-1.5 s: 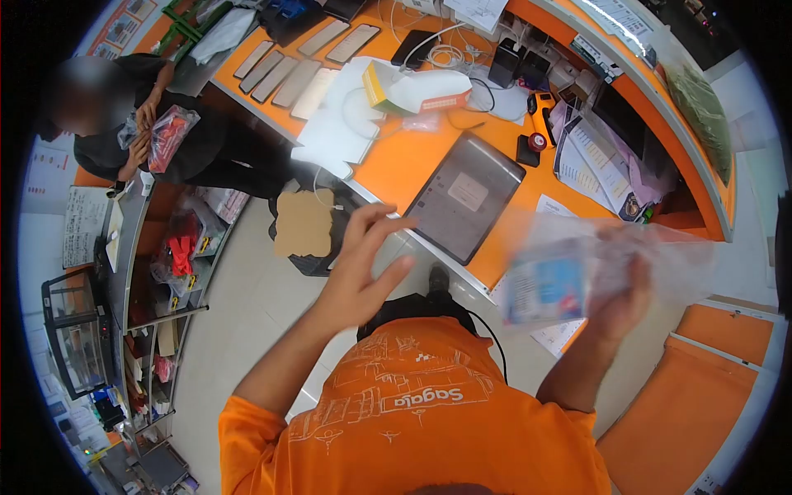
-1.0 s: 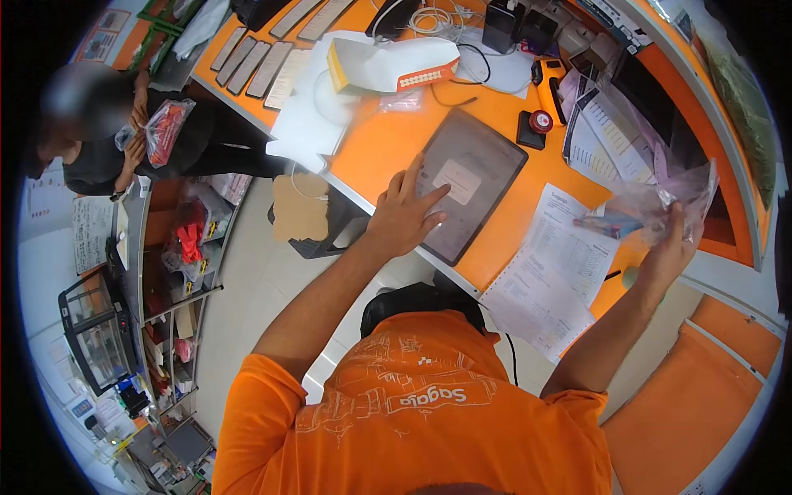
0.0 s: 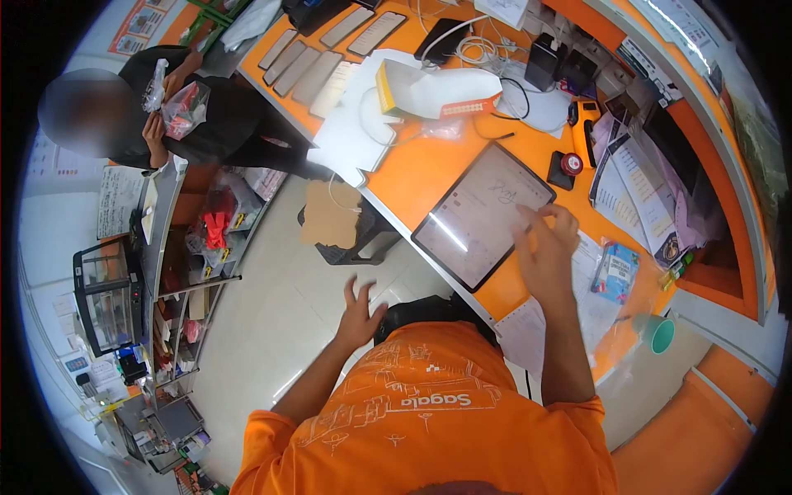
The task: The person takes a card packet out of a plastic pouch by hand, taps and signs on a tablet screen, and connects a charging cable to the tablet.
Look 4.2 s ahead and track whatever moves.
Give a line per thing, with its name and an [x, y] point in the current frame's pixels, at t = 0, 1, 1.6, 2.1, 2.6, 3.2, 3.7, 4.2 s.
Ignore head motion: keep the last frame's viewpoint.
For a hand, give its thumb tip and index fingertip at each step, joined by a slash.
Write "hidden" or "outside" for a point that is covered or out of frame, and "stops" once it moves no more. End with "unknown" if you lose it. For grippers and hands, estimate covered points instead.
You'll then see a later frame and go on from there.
left hand: [383, 305]/[373, 282] [366, 354]/[365, 350] [188, 355]/[185, 337] unknown
right hand: [520, 231]/[523, 211] [492, 237]/[491, 220] [461, 197]/[472, 108] unknown

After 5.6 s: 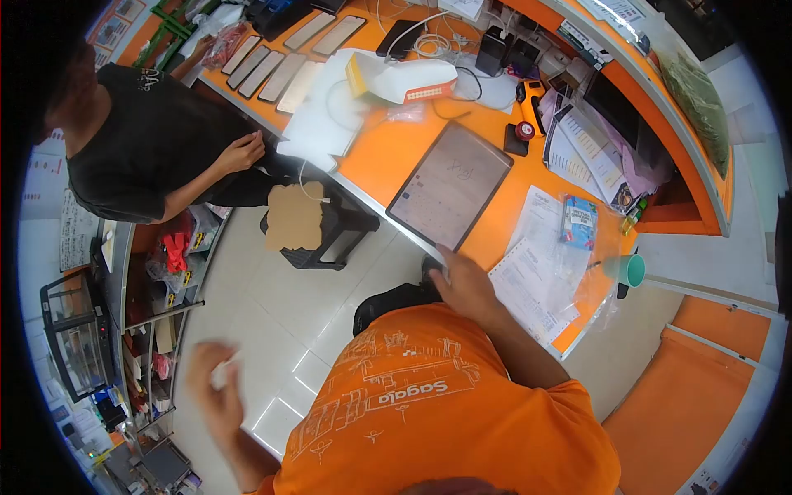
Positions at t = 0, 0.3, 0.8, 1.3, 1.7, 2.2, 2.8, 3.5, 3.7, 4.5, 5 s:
left hand: [219, 363]/[213, 355] [341, 366]/[340, 354] outside unknown
right hand: [437, 271]/[446, 243] [455, 227]/[480, 197] [404, 293]/[424, 249] unknown

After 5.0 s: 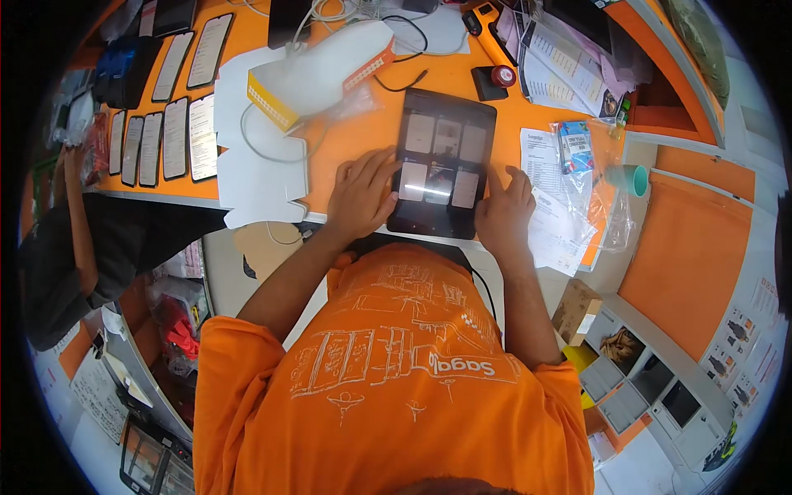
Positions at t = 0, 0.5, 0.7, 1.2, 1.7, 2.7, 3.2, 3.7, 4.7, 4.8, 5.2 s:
right hand: [490, 201]/[495, 167] [498, 182]/[498, 148] [499, 179]/[494, 145] [491, 177]/[484, 145] [497, 177]/[488, 144] [464, 175]/[464, 137] [442, 167]/[443, 128] [470, 246]/[446, 224] [482, 228]/[480, 188] [488, 232]/[490, 194] [457, 241]/[490, 197]

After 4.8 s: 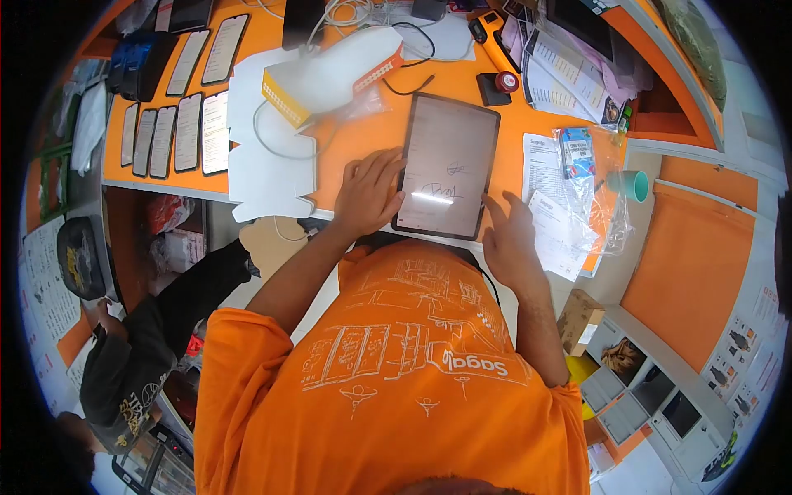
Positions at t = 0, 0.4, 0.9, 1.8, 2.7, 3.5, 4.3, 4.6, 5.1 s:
black tablet: [447, 166] [448, 166] [447, 162] [443, 169] [443, 169] [443, 169] [455, 169] [456, 166] [464, 158]
white charging cable: [276, 228] hidden hidden [306, 270] [369, 237] [397, 258] [420, 254] [423, 252] [439, 251]
left hand: [401, 194]/[402, 162] [413, 218]/[407, 175] [418, 228]/[402, 182] [305, 251]/[323, 259] [407, 286]/[419, 283] [386, 248]/[386, 216] [403, 185]/[415, 209] [400, 174]/[415, 205] [396, 160]/[439, 178]
right hand: [490, 232]/[492, 195] [460, 241]/[493, 198] [438, 230]/[486, 185] [421, 219]/[446, 177] [469, 250]/[463, 246] [445, 264]/[457, 251] [470, 260]/[492, 232] [484, 258]/[494, 230] [502, 254]/[500, 224]

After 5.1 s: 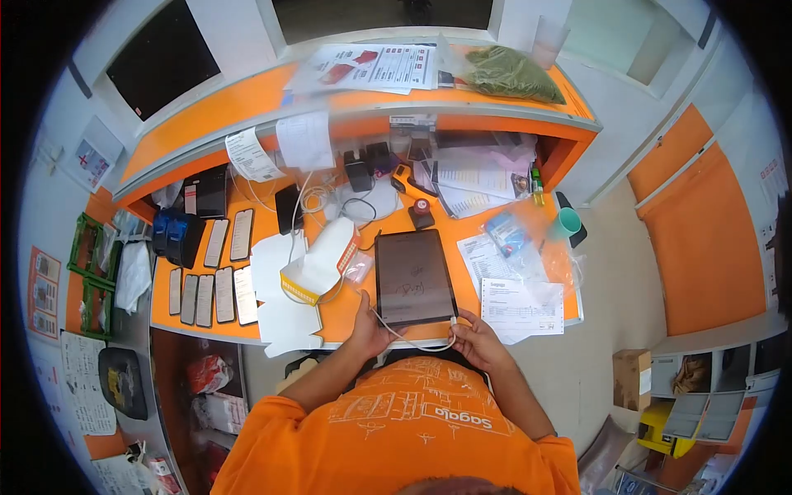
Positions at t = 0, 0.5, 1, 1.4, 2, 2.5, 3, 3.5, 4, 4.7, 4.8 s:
white charging cable: [398, 335] [403, 331] [402, 325] [402, 327] [402, 329] [400, 341] [368, 351] stops
left hand: [362, 291]/[398, 296] [381, 279]/[407, 284] [382, 279]/[406, 282] [381, 283]/[407, 287] [385, 289]/[408, 292] [393, 296]/[404, 305] [388, 304]/[395, 314] [369, 311]/[373, 327] [340, 310]/[350, 315] [350, 319]/[348, 316] [350, 319]/[348, 316]
right hand: [455, 328]/[451, 310] [448, 320]/[442, 316] [438, 313]/[432, 312] [438, 315]/[433, 316] [441, 317]/[438, 317] [441, 318]/[459, 301] [446, 299]/[462, 287] [428, 299]/[437, 269] [427, 253]/[425, 237] stops

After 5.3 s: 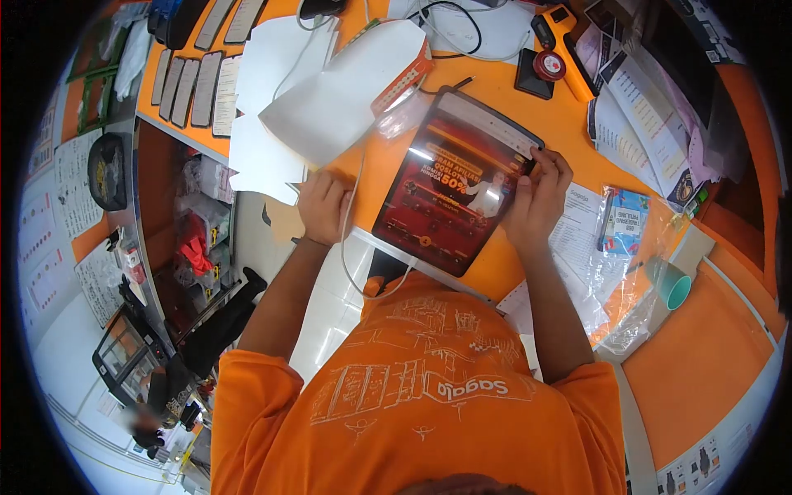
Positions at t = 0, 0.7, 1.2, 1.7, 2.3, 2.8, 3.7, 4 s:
right hand: [528, 176]/[536, 150] [513, 182]/[533, 151] [517, 174]/[540, 148] [516, 171]/[541, 149] [501, 179]/[540, 151] [524, 173]/[536, 154] stops

